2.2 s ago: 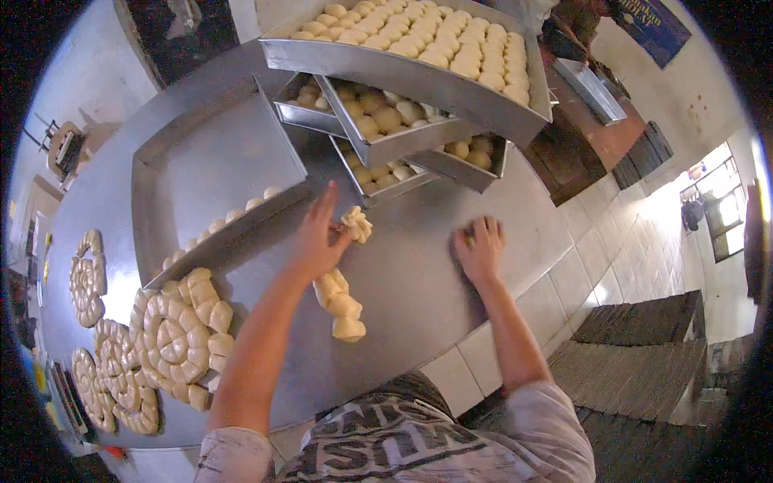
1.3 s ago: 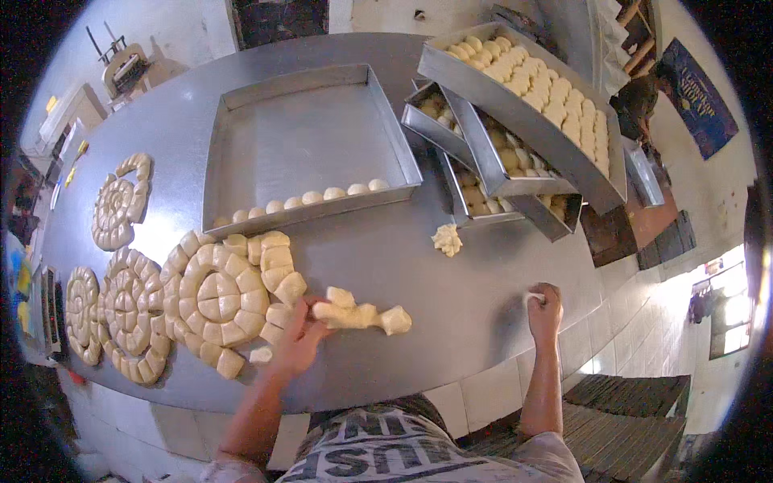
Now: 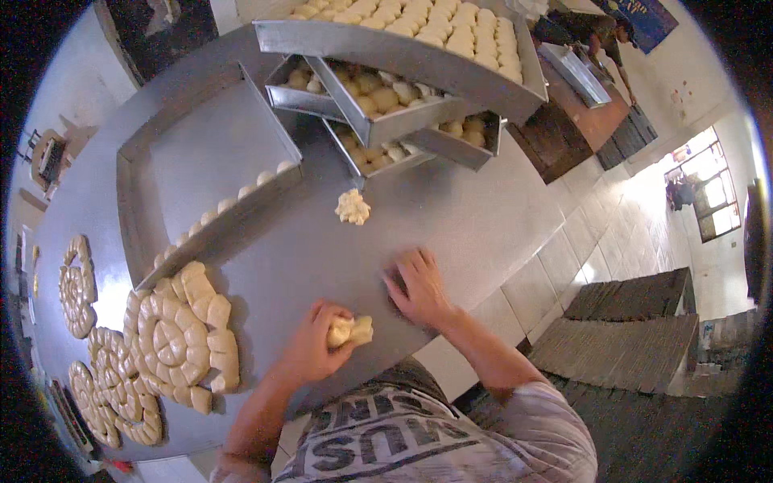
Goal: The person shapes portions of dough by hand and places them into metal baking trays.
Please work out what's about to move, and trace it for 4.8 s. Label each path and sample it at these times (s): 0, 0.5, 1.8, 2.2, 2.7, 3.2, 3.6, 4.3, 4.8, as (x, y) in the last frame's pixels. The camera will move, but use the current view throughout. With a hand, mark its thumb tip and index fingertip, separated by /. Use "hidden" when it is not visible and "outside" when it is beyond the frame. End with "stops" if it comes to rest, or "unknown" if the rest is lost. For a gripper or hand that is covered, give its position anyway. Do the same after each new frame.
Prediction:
strip of dough pieces: (349, 331) (333, 329) (286, 345) (268, 304) (271, 324) (294, 320) (294, 335) (193, 386) (194, 358)
dough ball: (416, 259) (477, 214) (150, 255) stops
dough ball: hidden hidden hidden (428, 299) (432, 278) (455, 213) (453, 249) (216, 185) (158, 243)
left hand: (354, 343)/(338, 316) (339, 335)/(328, 317) (269, 357)/(256, 341) (259, 309)/(249, 299) (269, 334)/(257, 313) (293, 338)/(288, 305) (302, 334)/(286, 321) (192, 389)/(181, 380) (194, 362)/(184, 345)
right hand: (394, 265)/(401, 245) (460, 222)/(469, 214) (332, 334)/(326, 323) (444, 294)/(436, 288) (421, 274)/(428, 261) (450, 210)/(457, 207) (451, 245)/(456, 239) (218, 172)/(218, 147) (184, 362)/(167, 338)

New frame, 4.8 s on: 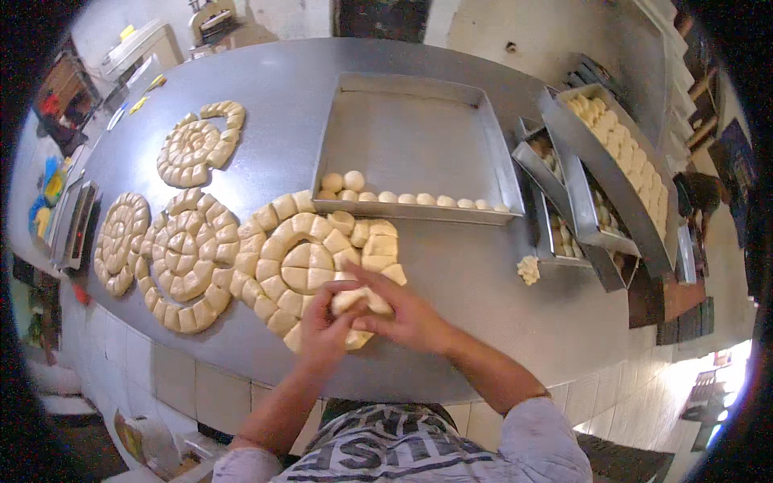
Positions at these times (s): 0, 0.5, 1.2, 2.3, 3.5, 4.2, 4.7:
ragged pale yellow lump: (528, 269) (528, 269) (528, 269) (528, 269) (494, 314) (483, 282) (505, 269)
strip of dough pieces: (358, 302) (430, 304) (432, 310) hidden hidden hidden hidden
dough ball: hidden (543, 325) (567, 320) (375, 181) stops
dough ball: hidden hidden hidden (537, 339) (536, 323) (544, 330) (535, 321)
left hand: (357, 305)/(354, 285) (442, 303)/(431, 299) (445, 316)/(439, 308) (389, 294)/(397, 288) (495, 319)/(498, 289) (487, 289)/(487, 277) (495, 296)/(505, 269)
right hand: (364, 301)/(355, 269) (557, 304)/(572, 297) (564, 316)/(572, 311) (536, 333)/(546, 320) (548, 326)/(548, 309) (545, 331)/(555, 322) (550, 316)/(556, 313)

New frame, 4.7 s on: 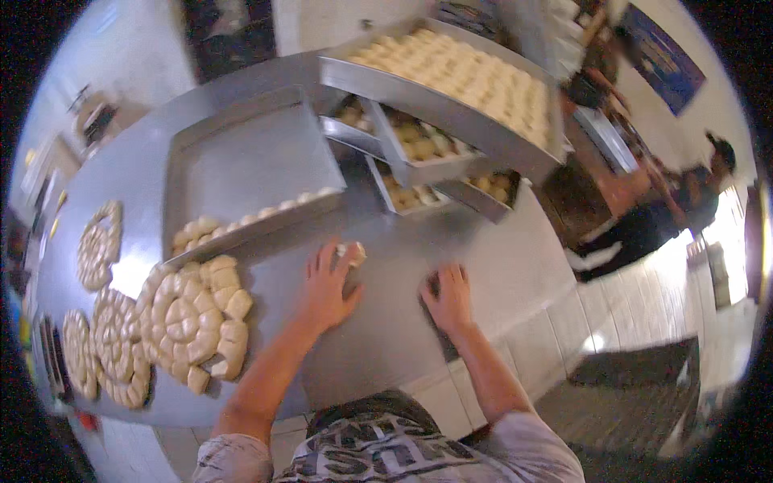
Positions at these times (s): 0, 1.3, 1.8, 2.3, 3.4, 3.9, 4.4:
dough ball: (435, 287) (224, 221) stops
dough ball: hidden (128, 370) (376, 345) (425, 320) (239, 214) stops
dough ball: hidden hidden hidden (94, 352) (176, 362) (408, 339) (441, 284)
left hand: (355, 284)/(350, 254) (146, 371)/(132, 361) (211, 359)/(202, 343) (91, 346)/(88, 346) (181, 351)/(178, 351) (207, 210)/(210, 212) (201, 219)/(195, 203)
right hand: (442, 278)/(446, 272) (295, 306)/(290, 302) (372, 340)/(367, 317) (408, 318)/(414, 308) (242, 201)/(249, 192) (413, 332)/(413, 307) (423, 288)/(432, 279)

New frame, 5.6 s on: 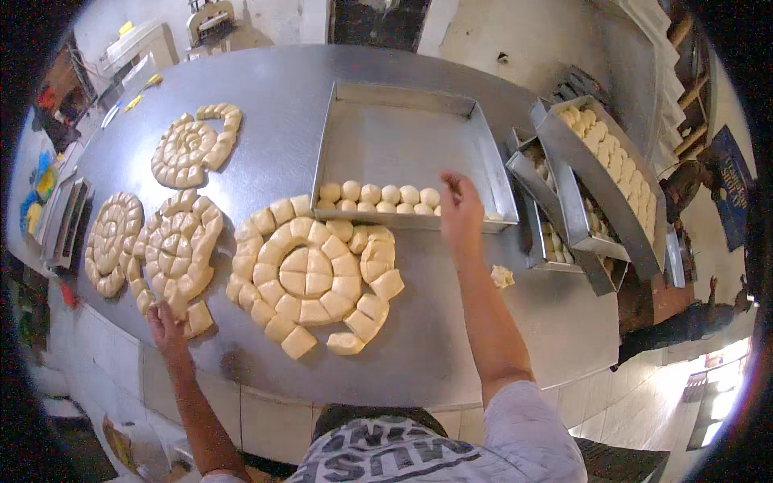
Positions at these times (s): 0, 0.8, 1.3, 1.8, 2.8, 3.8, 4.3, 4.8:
dough ball: (173, 308) (496, 337) (544, 322) (536, 337) (447, 200) stops
dough ball: hidden hidden (219, 301) (304, 303) (488, 380) (531, 303) (523, 335) (548, 265)
dough ball: hidden hidden hidden hidden hidden (246, 328) (267, 320) (337, 333)
left hand: (173, 306)/(169, 294) (198, 309)/(190, 299) (223, 300)/(203, 274) (307, 286)/(292, 262) (469, 369)/(473, 364) (239, 315)/(224, 303) (248, 304)/(261, 301) (344, 345)/(345, 334)
right hand: (439, 189)/(440, 182) (497, 328)/(507, 320) (531, 319)/(540, 315) (533, 331)/(542, 322) (491, 383)/(484, 374) (525, 308)/(532, 306) (516, 323)/(523, 320) (558, 262)/(558, 253)

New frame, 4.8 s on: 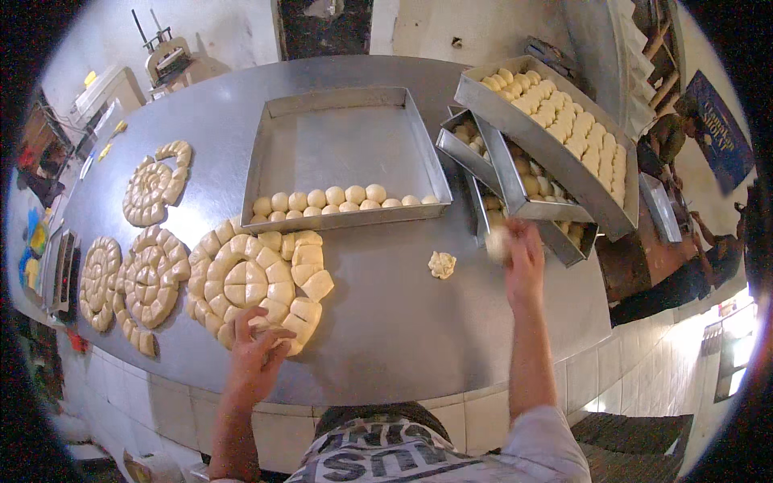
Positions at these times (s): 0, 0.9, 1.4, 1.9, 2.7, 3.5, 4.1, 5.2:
ragged pale yellow lump: (442, 264) (442, 264) (413, 270) (401, 281) stops
dough ball: (498, 243) (398, 189) stops
dough ball: (268, 332) (507, 370) (484, 349) (530, 285) (493, 175) (412, 186) stops
dough ball: hidden hidden hidden hidden (162, 354) (499, 320) (430, 370) (479, 312)
left hand: (284, 344)/(283, 333) (432, 321)/(433, 316) (421, 272)/(419, 262) (259, 295)/(252, 285) (154, 340)/(145, 332) (380, 338)/(384, 320) (388, 358)/(393, 351) (399, 175)/(394, 168)
right hand: (506, 238)/(507, 228) (495, 376)/(495, 364) (478, 336)/(490, 326) (517, 288)/(523, 286) (496, 179)/(503, 164) (511, 323)/(516, 298) (444, 381)/(436, 371) (490, 310)/(500, 299)

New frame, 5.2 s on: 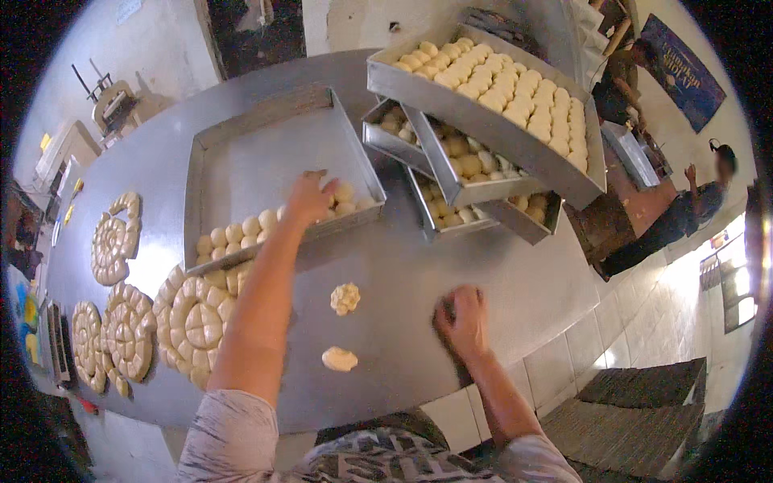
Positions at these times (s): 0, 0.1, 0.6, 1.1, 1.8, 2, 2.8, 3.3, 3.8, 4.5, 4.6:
ragged pale yellow lump: (345, 298) (345, 298) (345, 298) (345, 298) (352, 297) (355, 295) (355, 295) (360, 295) (368, 289) (345, 300) (345, 300)
dough ball: (451, 309) (480, 323) (363, 199) (369, 190) stops
small dough piece: (339, 359) (339, 359) (339, 359) (415, 357) (436, 334) (461, 299) (355, 412) (482, 348) (475, 278) (377, 270) (314, 241)
left hand: (338, 185)/(333, 179) (358, 187)/(352, 180) (351, 203)/(349, 193) (340, 226)/(346, 198) (353, 319)/(360, 303) (360, 344)/(365, 328) (351, 424)/(365, 408) (365, 324)/(366, 317) (372, 299)/(369, 277) (143, 367)/(141, 368) (139, 364)/(137, 366)
right hand: (457, 308)/(466, 294) (470, 324)/(478, 307) (371, 202)/(374, 194) (415, 362)/(411, 336) (424, 321)/(434, 309) (451, 300)/(461, 292) (348, 423)/(334, 397) (474, 342)/(477, 331) (462, 283)/(469, 276) (394, 234)/(389, 213) (345, 215)/(344, 192)

